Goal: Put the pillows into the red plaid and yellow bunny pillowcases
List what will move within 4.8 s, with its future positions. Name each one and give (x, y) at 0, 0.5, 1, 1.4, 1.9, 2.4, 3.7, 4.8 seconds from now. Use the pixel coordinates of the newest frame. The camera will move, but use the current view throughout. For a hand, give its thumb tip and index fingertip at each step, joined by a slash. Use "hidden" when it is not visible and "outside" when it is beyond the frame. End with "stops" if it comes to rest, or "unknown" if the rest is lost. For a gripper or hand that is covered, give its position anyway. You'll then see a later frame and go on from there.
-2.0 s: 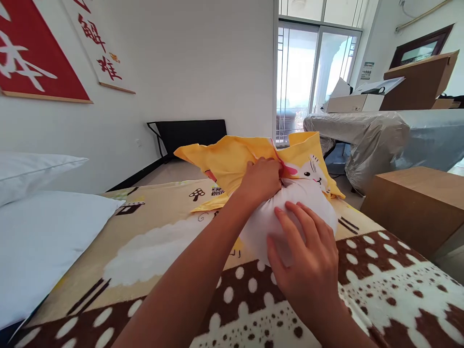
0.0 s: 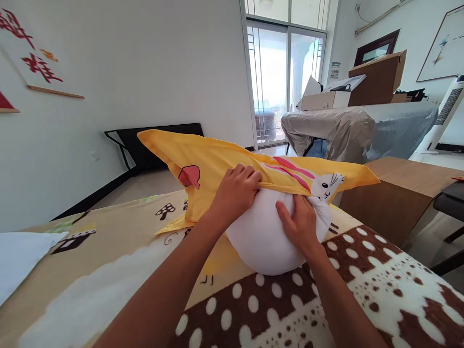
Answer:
white pillow insert: (274, 230) (271, 237) outside (187, 306) (192, 323) outside (234, 312) (207, 250)
yellow bunny pillowcase: (236, 166) (223, 167) hidden outside outside outside (77, 296) (102, 316)
left hand: (255, 186)/(258, 186) (233, 191)/(244, 207) (257, 254)/(254, 268) (149, 236)/(168, 230) (228, 209)/(235, 208) (238, 277)/(247, 271) (214, 263)/(213, 278) (194, 316)/(202, 322)
right hand: (280, 202)/(285, 192) (258, 222)/(282, 189) (230, 271)/(235, 232) (234, 246)/(238, 216) (214, 280)/(226, 225) (220, 274)/(217, 260) (242, 239)/(247, 228) (227, 296)/(231, 299)

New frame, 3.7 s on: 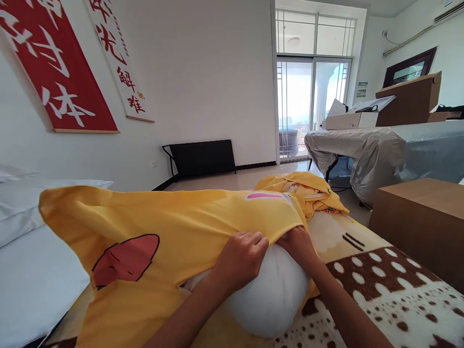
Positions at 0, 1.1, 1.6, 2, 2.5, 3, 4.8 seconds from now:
white pillow insert: (267, 290) (251, 235) (247, 229) (248, 232) (245, 239) hidden (250, 226)
yellow bunny pillowcase: (181, 246) (190, 264) (192, 273) (188, 276) (185, 282) (200, 271) (230, 278)
left hand: (259, 243)/(258, 253) (239, 284)/(244, 292) (235, 281)/(239, 277) (232, 280)/(243, 275) (253, 299)/(252, 301) (263, 260)/(259, 271) (199, 226)/(189, 241)
right hand: (274, 234)/(278, 227) (266, 269)/(269, 273) (261, 260)/(262, 270) (258, 264)/(262, 268) (259, 271)/(249, 269) unknown

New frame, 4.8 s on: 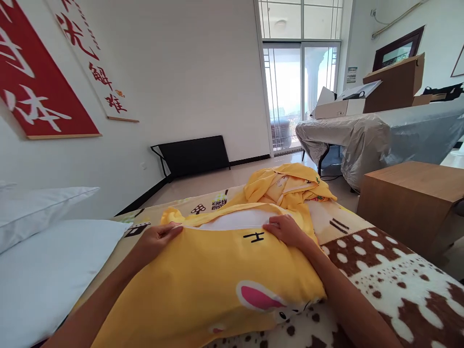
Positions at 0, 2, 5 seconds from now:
white pillow insert: (236, 221) (200, 250) outside
yellow bunny pillowcase: (218, 271) (200, 302) (136, 321)
left hand: (184, 225)/(176, 240) (146, 273)/(146, 272) outside
right hand: (264, 228)/(277, 234) (248, 228)/(255, 225) (318, 160)/(313, 166)

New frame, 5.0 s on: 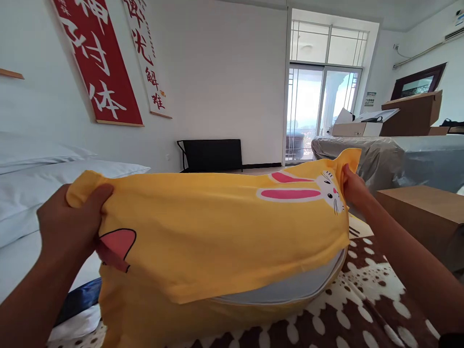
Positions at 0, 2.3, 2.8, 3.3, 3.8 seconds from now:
white pillow insert: (290, 288) (307, 289) (324, 275) (318, 269) (318, 271)
yellow bunny pillowcase: (221, 242) (225, 243) (234, 237) (253, 230) (254, 230)
right hand: (341, 163)/(336, 168) (302, 133)/(309, 148) (312, 121)/(314, 140) (319, 157)/(312, 162) (302, 167)/(305, 173)

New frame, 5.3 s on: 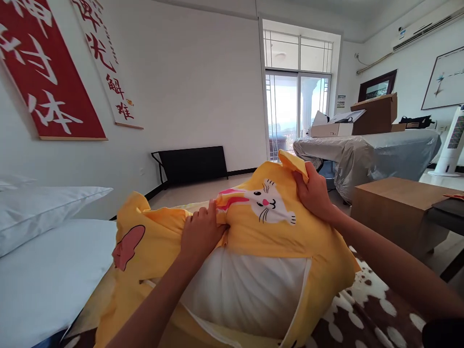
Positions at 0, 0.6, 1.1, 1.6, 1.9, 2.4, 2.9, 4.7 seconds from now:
white pillow insert: (246, 290) (219, 254) (216, 249) (205, 248) (191, 235) (291, 198) hidden (296, 242)
yellow bunny pillowcase: (236, 242) (229, 240) (230, 264) (243, 266) (228, 255) (256, 119) (256, 211) (270, 200)
left hand: (223, 220)/(212, 203) (286, 273)/(280, 243) (272, 265)/(271, 260) (271, 242)/(274, 249) (276, 225)/(274, 233) (266, 191)/(270, 188) (190, 201)/(190, 186) (204, 263)/(201, 257)
right hand: (296, 171)/(304, 178) (292, 175)/(297, 181) (264, 209)/(273, 207) (303, 182)/(313, 193) (298, 185)/(305, 197) (259, 7)/(277, 46) (163, 203)/(151, 172) (174, 194)/(170, 201)

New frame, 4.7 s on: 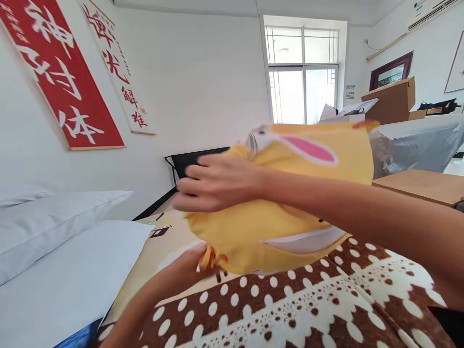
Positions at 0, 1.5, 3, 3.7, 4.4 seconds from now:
white pillow insert: (308, 240) (249, 306) (262, 322) (288, 310) (312, 300)
yellow bunny pillowcase: (279, 198) (235, 254) (254, 250) (249, 254) (263, 252)
left hand: (218, 261)/(215, 255) (152, 256)/(154, 245) (190, 272)/(190, 252) (162, 252)/(170, 254) (179, 237)/(177, 240)
right hand: (187, 195)/(184, 202) (175, 223)/(176, 229) (187, 291)/(213, 288) (232, 219)/(234, 207) unknown

